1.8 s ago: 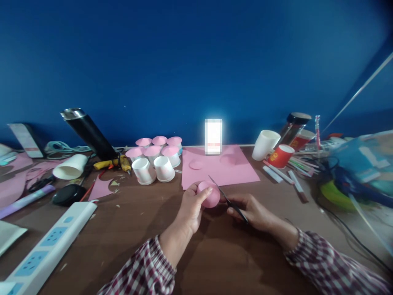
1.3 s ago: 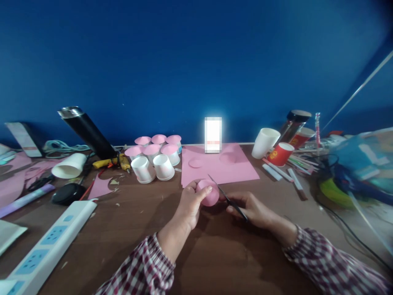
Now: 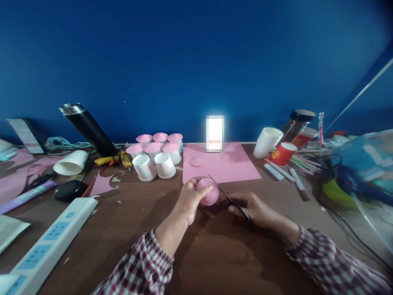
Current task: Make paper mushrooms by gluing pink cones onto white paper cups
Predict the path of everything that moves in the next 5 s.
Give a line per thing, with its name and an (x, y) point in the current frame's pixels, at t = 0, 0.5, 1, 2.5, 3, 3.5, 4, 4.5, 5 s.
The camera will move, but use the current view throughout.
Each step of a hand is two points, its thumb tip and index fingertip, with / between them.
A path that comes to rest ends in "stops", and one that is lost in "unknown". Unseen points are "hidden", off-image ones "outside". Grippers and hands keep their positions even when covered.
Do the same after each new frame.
black-handled scissors: (229, 199) (229, 199) (229, 199) hidden (224, 215) (221, 220) stops
pink paper circle: (208, 192) (206, 192) (206, 192) (210, 184) (213, 189) (217, 194) (213, 160) (195, 159) (199, 162)
left hand: (214, 185)/(208, 179) (214, 186)/(207, 178) (213, 186)/(206, 178) (206, 179)/(201, 172) (210, 182)/(206, 175) (214, 185)/(210, 177) (211, 181)/(209, 181) (219, 189)/(219, 189) (221, 189)/(219, 190)

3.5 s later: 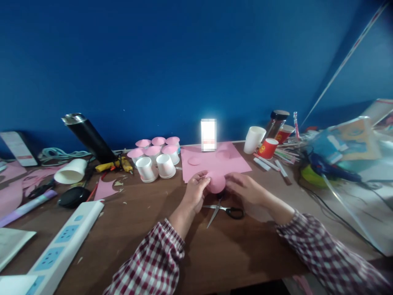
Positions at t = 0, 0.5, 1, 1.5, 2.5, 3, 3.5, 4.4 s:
black-handled scissors: (221, 208) (221, 208) (221, 208) (221, 208) (221, 208) (221, 206) (226, 208) (234, 185)
pink paper circle: (216, 182) (210, 157) (194, 158) (197, 160) stops
pink paper circle: (223, 155) (223, 155) (223, 155) (223, 155) (217, 176) (210, 176) (205, 173) (204, 174)
left hand: (213, 177)/(208, 171) (209, 174)/(208, 175) (216, 181)/(217, 182) (218, 180)/(217, 182) (214, 175)/(208, 169) (210, 174)/(208, 169) (204, 171)/(202, 165) (205, 174)/(202, 169)
right hand: (226, 185)/(222, 182) (217, 154)/(214, 153) (201, 155)/(196, 152) (220, 152)/(223, 146) (220, 183)/(218, 153) (225, 202)/(219, 184) (237, 212)/(233, 205) (235, 177)/(224, 180)

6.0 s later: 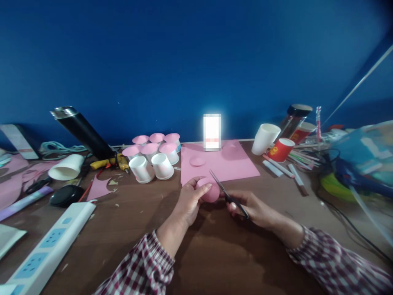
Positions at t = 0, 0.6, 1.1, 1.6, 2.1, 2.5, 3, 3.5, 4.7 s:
black-handled scissors: (228, 197) (227, 197) (227, 198) (227, 198) (229, 192) (238, 190) (249, 184) (251, 183) (241, 182)
pink paper circle: (209, 189) (209, 191) (209, 192) (209, 191) (205, 190) (196, 179) (202, 184) (204, 184) (224, 203)
left hand: (211, 183)/(206, 177) (212, 184)/(207, 178) (213, 184)/(209, 179) (212, 184)/(207, 178) (206, 179)/(204, 176) (193, 171)/(191, 168) (198, 177)/(196, 170) (199, 177)/(193, 176) (218, 187)/(219, 180)
right hand: (229, 205)/(217, 199) (228, 207)/(218, 204) (228, 207)/(216, 201) (227, 209)/(216, 201) (231, 202)/(220, 197) (245, 200)/(244, 189) (258, 191)/(249, 179) (258, 189)/(259, 185) (232, 193)/(233, 172)

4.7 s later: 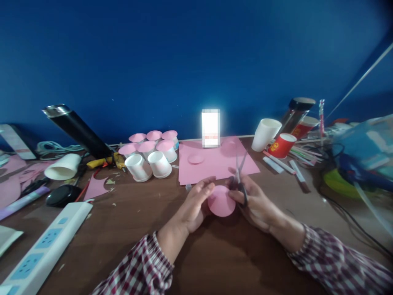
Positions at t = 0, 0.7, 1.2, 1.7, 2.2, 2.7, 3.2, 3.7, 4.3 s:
black-handled scissors: (239, 179) (239, 182) (221, 193) (219, 196) stops
pink paper circle: (222, 201) (217, 195) (198, 179) (200, 181) stops
left hand: (215, 185)/(217, 178) (226, 195)/(217, 180) (203, 176)/(197, 168) (205, 178)/(200, 173) (205, 178)/(201, 175) stops
right hand: (230, 191)/(231, 169) (228, 190)/(234, 167) (218, 201)/(215, 195) (214, 208)/(210, 194) (214, 206)/(209, 195) (214, 204)/(210, 194) stops

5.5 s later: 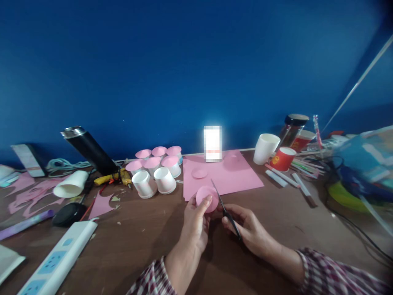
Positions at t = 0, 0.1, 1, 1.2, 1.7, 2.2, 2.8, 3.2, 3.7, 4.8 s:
black-handled scissors: (225, 211) (225, 212) (225, 212) (225, 212) (226, 213) (226, 214) (226, 214) (226, 212) (227, 213) (235, 204)
left hand: (212, 195)/(207, 191) (212, 195)/(207, 191) (213, 195)/(208, 190) (213, 195)/(206, 188) (211, 195)/(203, 187) (209, 194)/(202, 185) (209, 194)/(199, 185) (210, 194)/(198, 185) (211, 195)/(201, 185) (212, 193)/(209, 191)
right hand: (221, 219)/(215, 212) (221, 219)/(214, 213) (222, 219)/(216, 213) (222, 219)/(216, 213) (222, 220)/(216, 215) (222, 221)/(217, 216) (222, 222)/(217, 215) (222, 221)/(217, 215) (223, 222)/(218, 215) (233, 207)/(227, 204)

